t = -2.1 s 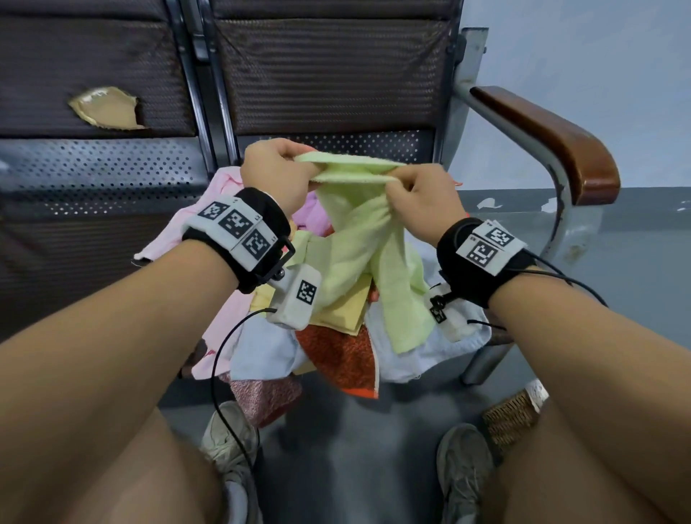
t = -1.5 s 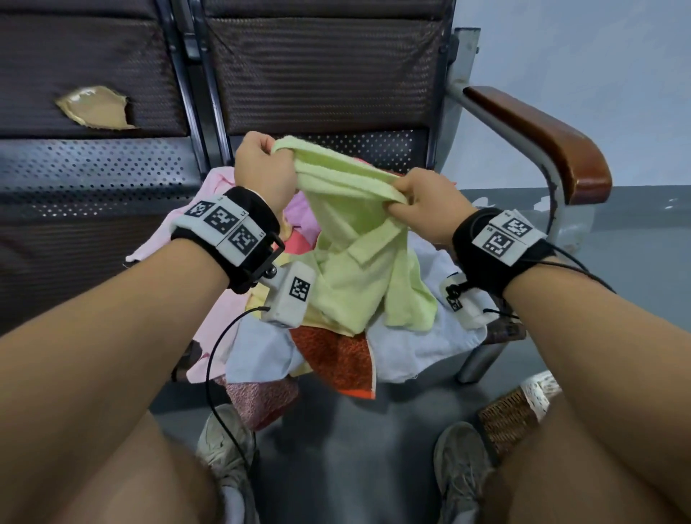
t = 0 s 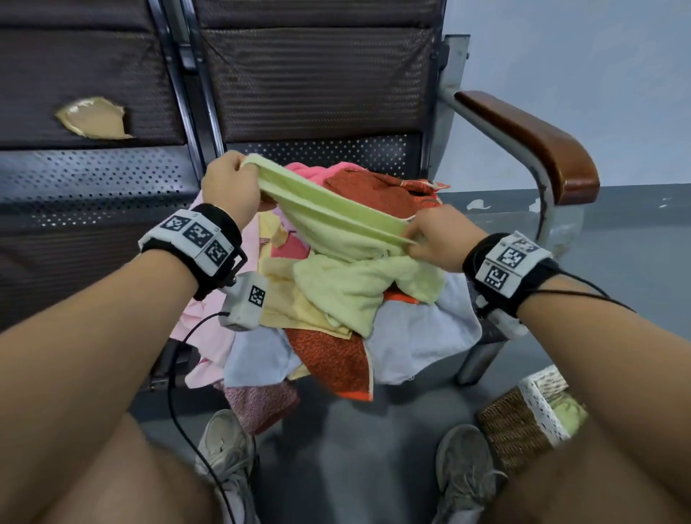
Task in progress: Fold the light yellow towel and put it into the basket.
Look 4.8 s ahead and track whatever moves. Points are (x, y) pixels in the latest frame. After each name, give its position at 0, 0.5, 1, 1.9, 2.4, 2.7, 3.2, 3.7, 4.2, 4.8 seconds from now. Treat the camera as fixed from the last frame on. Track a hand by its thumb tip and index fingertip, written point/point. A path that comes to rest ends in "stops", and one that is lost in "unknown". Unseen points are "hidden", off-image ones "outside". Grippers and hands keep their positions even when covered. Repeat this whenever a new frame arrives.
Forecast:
light yellow-green towel: (351, 248) (362, 222) (352, 172) (370, 173) (389, 162) (415, 164) outside (363, 255) (356, 239) (355, 236)
left hand: (249, 170)/(259, 175) (259, 153)/(269, 165) (252, 91)/(252, 79) (295, 19)/(299, 67) (333, 73)/(349, 49) (349, 64)/(358, 81) outside (316, 271)/(324, 274) (320, 198)/(320, 206) (320, 286)/(330, 244)
right hand: (407, 241)/(405, 243) (447, 156)/(429, 157) (426, 78)/(469, 110) (430, 71)/(416, 117) (407, 92)/(367, 73) (399, 79)/(395, 99) outside (398, 276)/(390, 278) (398, 223)/(386, 222) (380, 292)/(376, 252)

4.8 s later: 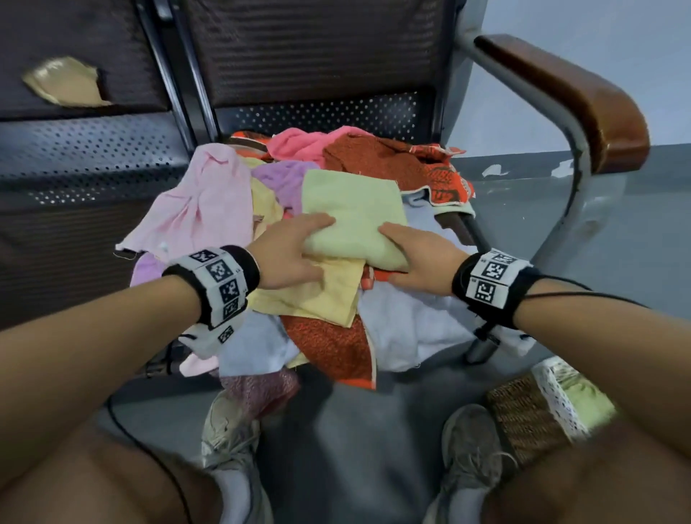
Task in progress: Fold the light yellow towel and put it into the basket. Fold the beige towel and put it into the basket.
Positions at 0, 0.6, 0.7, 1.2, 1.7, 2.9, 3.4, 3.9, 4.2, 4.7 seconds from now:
light yellow-green towel: (354, 216) (352, 231) (352, 231) (341, 233) (401, 177) (681, 520) (662, 521) outside hidden hidden
left hand: (319, 269)/(329, 222) (313, 189)/(307, 204) (309, 183)/(295, 187) (294, 241)/(311, 212) (376, 105)/(353, 110) (672, 501)/(675, 499) (664, 491)/(647, 492) (658, 301)/(638, 316) (399, 226)/(396, 227) (309, 265)/(297, 243)
right hand: (385, 275)/(380, 230) (385, 217)/(388, 217) (383, 221)/(391, 222) (369, 223)/(370, 205) (391, 178)/(389, 163) (688, 515)/(672, 523) (685, 510)/(679, 516) (647, 311)/(628, 326) (424, 202)/(425, 212) (308, 246)/(331, 243)

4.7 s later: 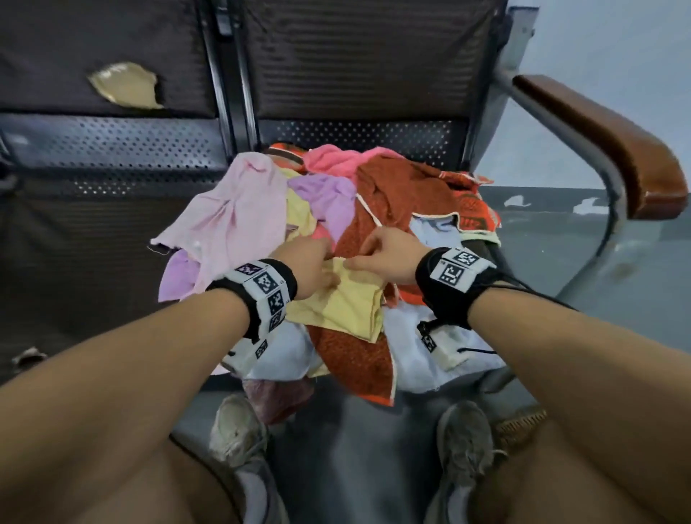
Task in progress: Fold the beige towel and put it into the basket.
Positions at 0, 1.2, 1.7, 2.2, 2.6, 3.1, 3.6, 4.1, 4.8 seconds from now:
beige-yellow towel: (340, 300) (386, 221) (375, 252) (396, 244) (388, 242) (375, 248) (362, 262) (364, 255) (370, 251)
left hand: (339, 279)/(328, 256) (352, 230)/(342, 224) (372, 187)/(378, 174) (383, 198)/(372, 214) (347, 175)/(356, 162) unknown
right hand: (342, 260)/(363, 259) (432, 163)/(432, 151) (388, 219)/(392, 220) (428, 163)/(434, 183) (431, 211)/(420, 196) (440, 229)/(406, 241) (329, 224)/(363, 235) (370, 214)/(400, 238) (442, 213)/(445, 230)

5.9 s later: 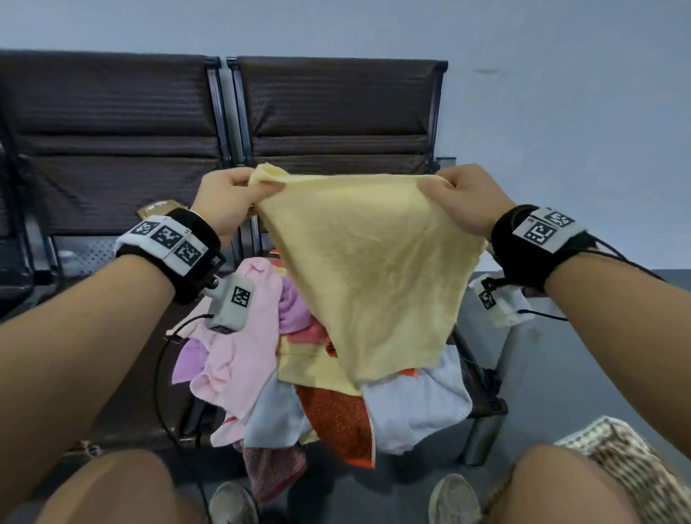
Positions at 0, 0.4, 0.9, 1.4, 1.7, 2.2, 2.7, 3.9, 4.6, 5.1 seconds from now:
beige-yellow towel: (369, 265) (364, 245) (353, 270) (374, 278) (367, 255) (357, 244) (351, 339) (344, 316) (341, 326) (365, 319)
left hand: (282, 184)/(281, 180) (282, 154)/(274, 171) (375, 189)/(372, 214) (349, 212)/(362, 219) (349, 177)/(345, 192) (327, 237)/(332, 235) (331, 325)/(331, 328) (313, 332)/(312, 334) (323, 307)/(306, 331) (367, 293)/(354, 278)
right hand: (422, 181)/(450, 200) (422, 165)/(436, 198) (360, 177)/(354, 193) (374, 212)/(373, 221) (397, 193)/(403, 205) (389, 230)/(388, 240) (384, 343)/(384, 343) (383, 333)/(376, 334) (372, 310)/(376, 319) (367, 321)/(360, 301)

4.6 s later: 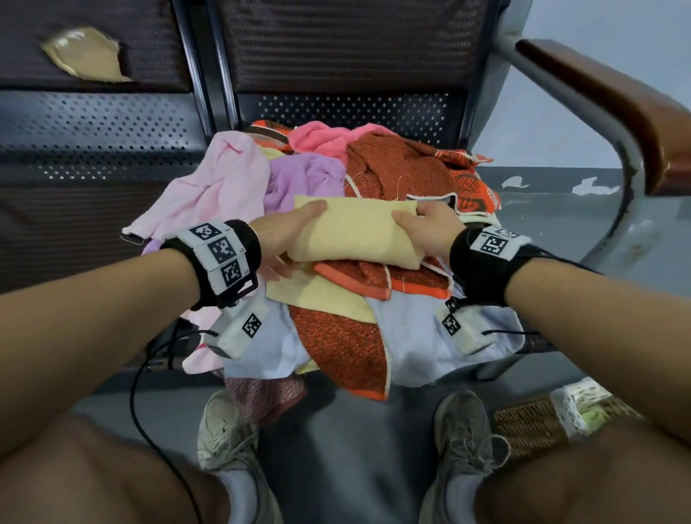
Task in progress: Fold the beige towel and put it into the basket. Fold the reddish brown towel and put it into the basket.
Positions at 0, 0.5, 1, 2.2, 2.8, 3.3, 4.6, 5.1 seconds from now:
beige-yellow towel: (354, 231) (398, 213) outside (598, 446) (594, 413) stops
reddish brown towel with white trim: (397, 178) (397, 178) (397, 178) (397, 178) (397, 178) (392, 196) (395, 197) (394, 210)
left hand: (327, 201)/(303, 235) (402, 179)/(381, 152) outside (635, 412)/(621, 410) (510, 269)/(507, 273) (349, 269)/(336, 230) (333, 142)/(340, 157) (322, 185)/(299, 183)
right hand: (395, 209)/(399, 221) (396, 225)/(385, 193) outside (631, 427)/(621, 438) (548, 259)/(538, 261) (370, 238)/(386, 254) (448, 175)/(453, 171) (470, 147)/(460, 173)

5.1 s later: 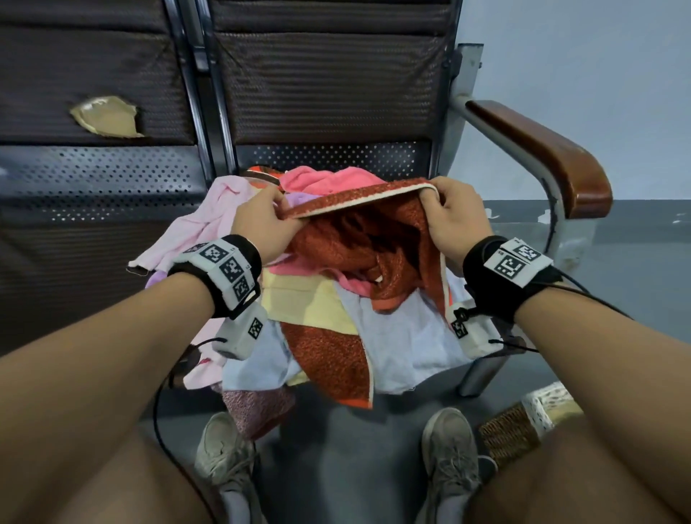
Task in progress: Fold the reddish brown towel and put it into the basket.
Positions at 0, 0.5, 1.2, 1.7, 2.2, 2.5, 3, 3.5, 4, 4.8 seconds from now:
reddish brown towel with white trim: (367, 236) (369, 254) (361, 248) (362, 243) (364, 241) (352, 229) (354, 230) (348, 229) (350, 224) (372, 191)
left hand: (308, 217)/(289, 216) (336, 167)/(348, 200) (326, 179)/(332, 187) (312, 150)/(328, 166) (287, 180)/(298, 176) (267, 170)/(283, 169) (265, 177)/(285, 155) (257, 183)/(278, 168) (249, 180)/(255, 191) (238, 2)/(249, 39)
right hand: (424, 185)/(420, 205) (371, 239)/(354, 252) (360, 208)/(369, 234) (345, 240)/(369, 250) (356, 234)/(394, 244) (375, 232)/(387, 251) (386, 237)/(401, 253) (403, 242)/(436, 254) (425, 222)/(448, 228) (446, 40)/(480, 92)

